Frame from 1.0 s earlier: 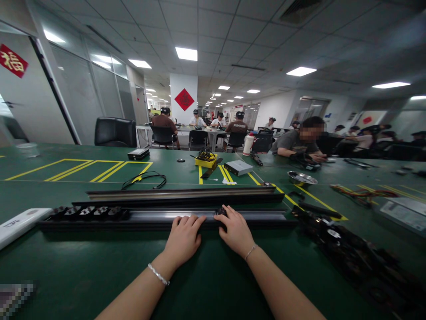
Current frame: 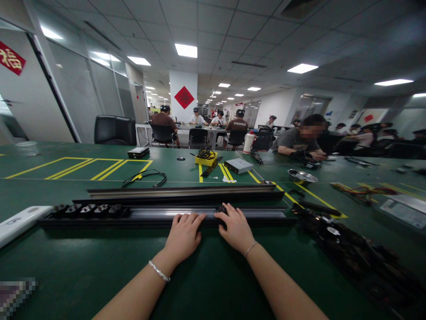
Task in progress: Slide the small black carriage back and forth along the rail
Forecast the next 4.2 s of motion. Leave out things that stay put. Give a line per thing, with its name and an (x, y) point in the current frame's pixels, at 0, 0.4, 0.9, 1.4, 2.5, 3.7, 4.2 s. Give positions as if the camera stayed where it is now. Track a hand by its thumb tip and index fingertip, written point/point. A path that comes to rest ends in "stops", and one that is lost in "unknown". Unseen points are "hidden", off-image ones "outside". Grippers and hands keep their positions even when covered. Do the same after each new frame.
small black carriage: (220, 210) (222, 210) (224, 209) (224, 209) (229, 210) stops
right hand: (222, 226)/(215, 216) (223, 226)/(216, 216) (225, 226)/(218, 216) (225, 225)/(218, 216) (229, 225)/(223, 216) stops

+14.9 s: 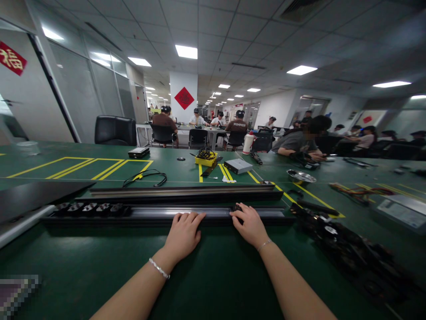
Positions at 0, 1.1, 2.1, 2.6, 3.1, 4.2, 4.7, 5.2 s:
right hand: (235, 217)/(231, 215) (236, 217)/(232, 216) (237, 215)/(233, 217) (238, 214)/(234, 217) (239, 215)/(235, 218) (240, 212)/(238, 206) stops

